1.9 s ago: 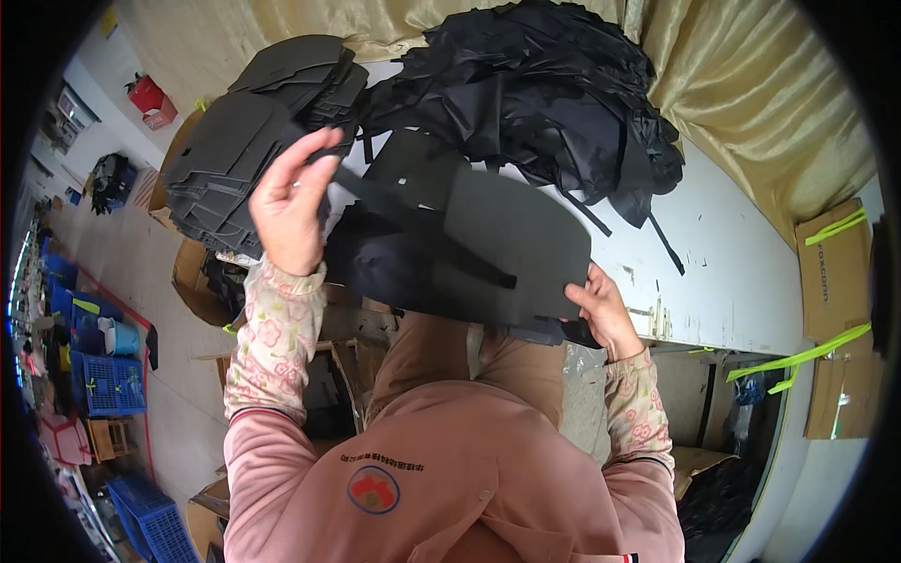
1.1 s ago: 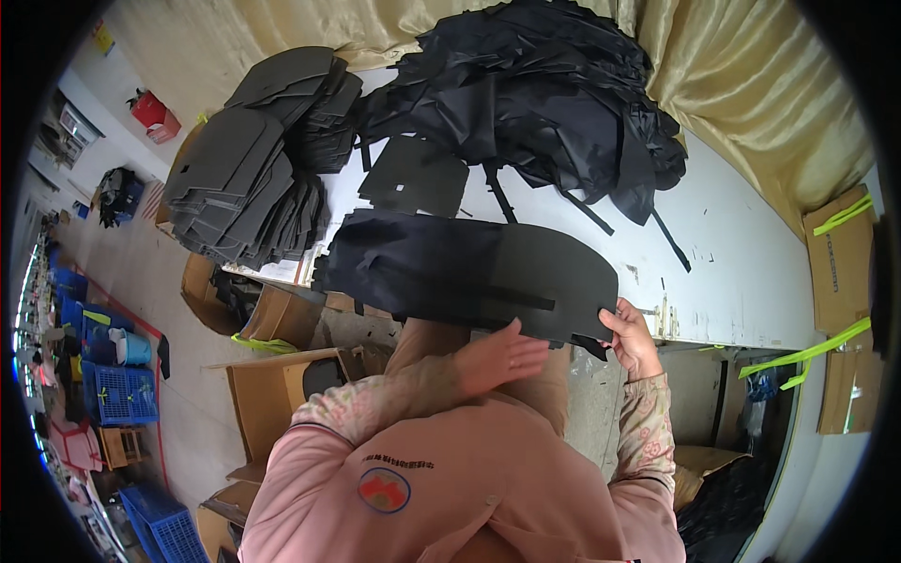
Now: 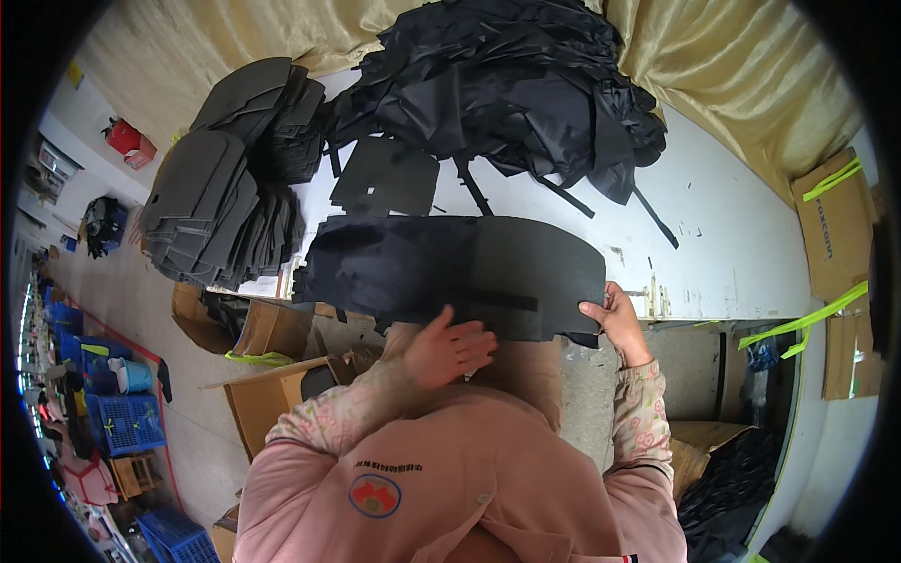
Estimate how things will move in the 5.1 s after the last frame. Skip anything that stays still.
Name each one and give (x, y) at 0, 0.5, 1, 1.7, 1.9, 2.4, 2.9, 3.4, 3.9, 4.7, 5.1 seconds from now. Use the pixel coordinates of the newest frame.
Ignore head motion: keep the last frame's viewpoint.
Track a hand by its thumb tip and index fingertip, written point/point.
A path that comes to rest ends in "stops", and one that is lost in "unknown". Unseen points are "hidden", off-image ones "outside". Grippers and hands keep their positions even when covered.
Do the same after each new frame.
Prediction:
black fabric piece with strap: (602, 148) (602, 148) (602, 148) (529, 98) (498, 113) (520, 56) outside (522, 148) (469, 254) (443, 272) (441, 285)
left hand: (450, 309)/(483, 326) (318, 320)/(326, 337) (314, 271)/(308, 265) (481, 231)/(462, 166) (499, 178)/(480, 129) (482, 112)/(474, 72) (468, 90)/(456, 60) (342, 205)/(326, 201) (335, 289)/(342, 279) (315, 252)/(319, 240) (409, 221)/(439, 201)
right hand: (583, 307)/(590, 290) (582, 311)/(589, 296) (601, 236)/(608, 228) (581, 86)/(569, 72) (553, 105)/(538, 90) (454, 149)/(372, 63) unknown

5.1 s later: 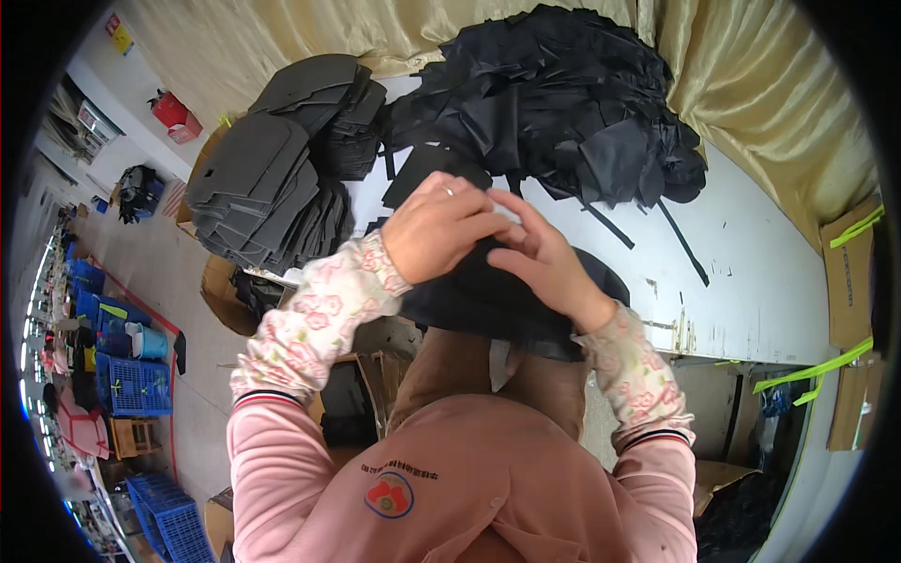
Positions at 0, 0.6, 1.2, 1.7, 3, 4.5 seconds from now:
black fabric piece with strap: (493, 298) (470, 284) (477, 289) (482, 296) (474, 275) (474, 275)
dark gray foam panel: (429, 169) (446, 187) (457, 150) (512, 198) (572, 302) (571, 301)
left hand: (468, 233)/(500, 218) (414, 228)/(427, 198) (418, 197)/(421, 163) (457, 246)/(463, 208) (425, 296)/(432, 285) (540, 400)/(551, 390)
right hand: (496, 254)/(493, 201) (503, 259)/(495, 256) (486, 241)/(486, 245) (476, 241)/(476, 247) (614, 334)/(619, 325) (617, 333)/(628, 324)

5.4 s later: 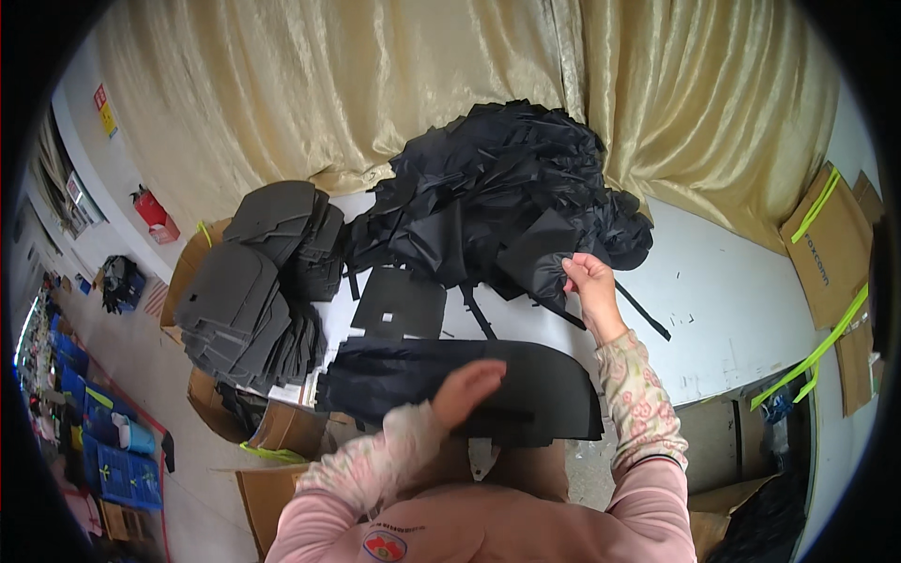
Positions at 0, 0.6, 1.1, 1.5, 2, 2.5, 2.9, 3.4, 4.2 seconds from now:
black fabric piece with strap: (538, 260) (502, 317) (539, 274) (568, 277) (466, 388) (460, 389) (447, 392) (442, 391) (453, 399)
dark gray foam panel: (400, 304) (400, 304) (400, 304) (400, 304) (400, 304) (400, 304) (400, 304) (402, 307) (421, 295)
left hand: (499, 386)/(507, 366) (495, 309)/(495, 288) (532, 335)/(530, 305) (413, 321)/(412, 308) (368, 406)/(376, 399) (360, 409)/(371, 403) (341, 372)/(354, 364) (381, 347)/(386, 318) (387, 339)/(394, 313)
right hand: (566, 263)/(566, 262) (568, 327)/(575, 299) (546, 183)/(538, 170) (732, 178)/(720, 115) (609, 413)/(594, 396) (527, 458)/(516, 413) (519, 444)/(506, 395) (455, 382)/(451, 374) (437, 359)/(441, 359)

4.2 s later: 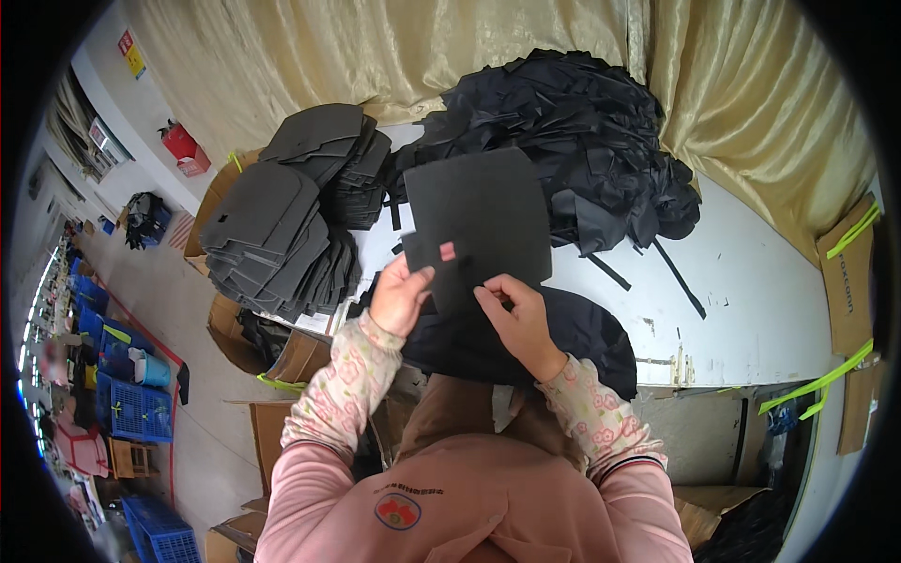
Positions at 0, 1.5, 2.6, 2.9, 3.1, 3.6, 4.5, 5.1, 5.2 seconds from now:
black fabric piece with strap: (493, 342) (465, 323) (453, 327) (453, 327) (465, 325) (448, 321) (448, 321) (448, 321) (455, 324)
dark gray foam panel: (476, 225) (579, 346) (571, 348) (577, 348) (594, 338) (574, 344) (553, 349) (561, 358) (562, 366)
stack of black fabric pieces and foam panels: (493, 349) (493, 349) (493, 349) (493, 349) (510, 333) (497, 334) (487, 328) (499, 334) (501, 340)
left hand: (430, 270)/(442, 244) (337, 292)/(324, 283) (546, 387)/(560, 392) (547, 389)/(563, 395) (555, 436)/(567, 442) (544, 408)/(565, 360) (554, 406)/(575, 370) (523, 419)/(535, 417) (489, 382)/(514, 387)
right hand: (484, 296)/(488, 297) (613, 364)/(619, 353) (611, 369)/(616, 355) (619, 365)/(624, 349) (633, 346)/(637, 325) (627, 341)/(623, 340) (632, 330)/(625, 339) (630, 353)/(621, 351) (635, 364)/(625, 361)

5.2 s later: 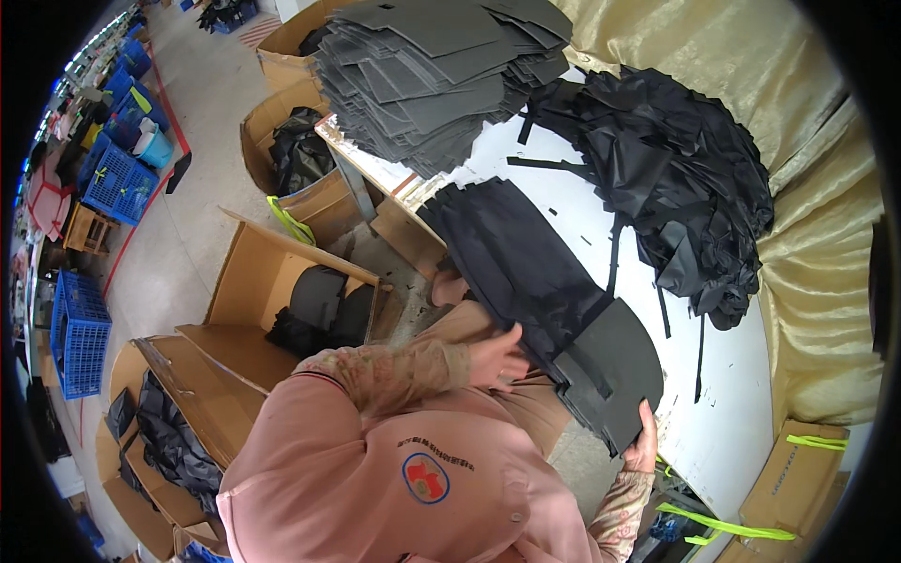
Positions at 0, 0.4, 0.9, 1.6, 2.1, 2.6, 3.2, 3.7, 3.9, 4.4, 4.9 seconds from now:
black fabric piece with strap: (518, 265) (517, 304) (298, 286) (248, 339) (262, 314) hidden hidden hidden hidden hidden hidden
dark gray foam panel: (610, 369) (602, 407) (385, 260) (278, 287) (293, 286) hidden hidden hidden hidden hidden hidden
stack of black fabric pieces and foam panels: (552, 307) (557, 346) (358, 273) (285, 313) (305, 301) (305, 301) hidden hidden hidden hidden hidden
left hand: (528, 340)/(538, 356) (481, 288)/(497, 286) (278, 304)/(284, 291) (246, 335)/(257, 339) (316, 330)/(324, 333) (337, 275)/(339, 272) (383, 208)/(388, 211) (605, 210)/(613, 198) (641, 208)/(660, 179) (593, 221)/(613, 195) (548, 222)/(559, 212)
right hand: (647, 403)/(635, 394) (658, 432)/(669, 411) (408, 276)/(430, 211) (258, 269)/(249, 230) (382, 334)/(385, 322) (463, 323)/(468, 309) (562, 301)/(567, 292) (720, 245)/(749, 240) (701, 239)/(730, 229) (646, 274)/(674, 259) (691, 258)/(702, 256)

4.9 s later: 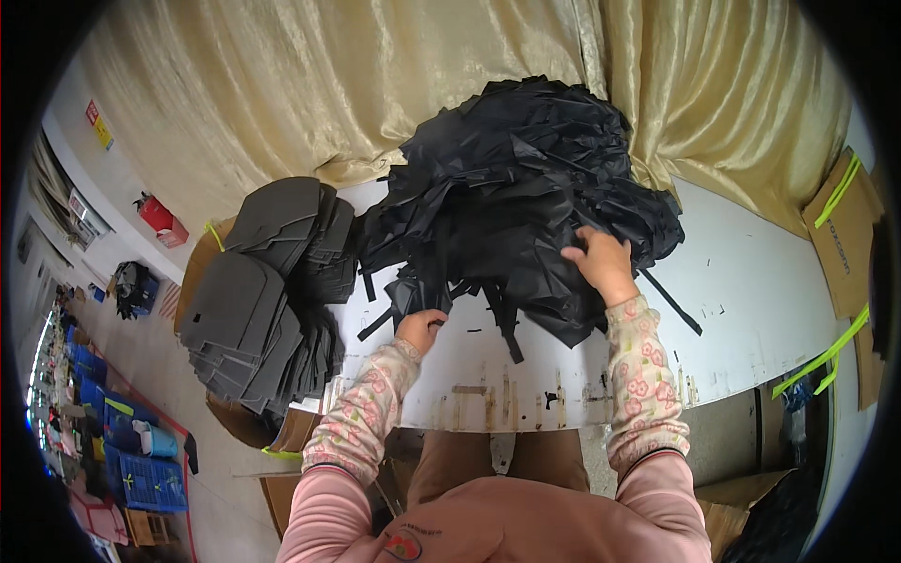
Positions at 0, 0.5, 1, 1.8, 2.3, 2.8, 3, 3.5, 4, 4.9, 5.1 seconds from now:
black fabric piece with strap: (427, 281) (427, 338) (457, 411) (512, 421) (502, 442) (485, 391) (471, 372) (481, 385) (476, 384) (456, 390) (456, 390)
left hand: (443, 333)/(445, 318) (407, 394)/(405, 374) (400, 417)/(397, 393) (507, 442)/(508, 423) (490, 450)/(506, 426) (406, 412)/(414, 395) (373, 365)/(375, 354) (382, 400)/(395, 393) (353, 396)/(366, 386) (223, 353)/(203, 319) (227, 395)/(236, 387)
right hand: (563, 257)/(574, 240) (464, 435)/(449, 415) (487, 471)/(469, 438) (561, 385)/(542, 384) (508, 436)/(476, 395) (615, 305)/(617, 293) (641, 319)/(644, 315) (568, 434)/(564, 407) (553, 443)/(542, 400) (460, 404)/(455, 401) (471, 399)/(467, 398)

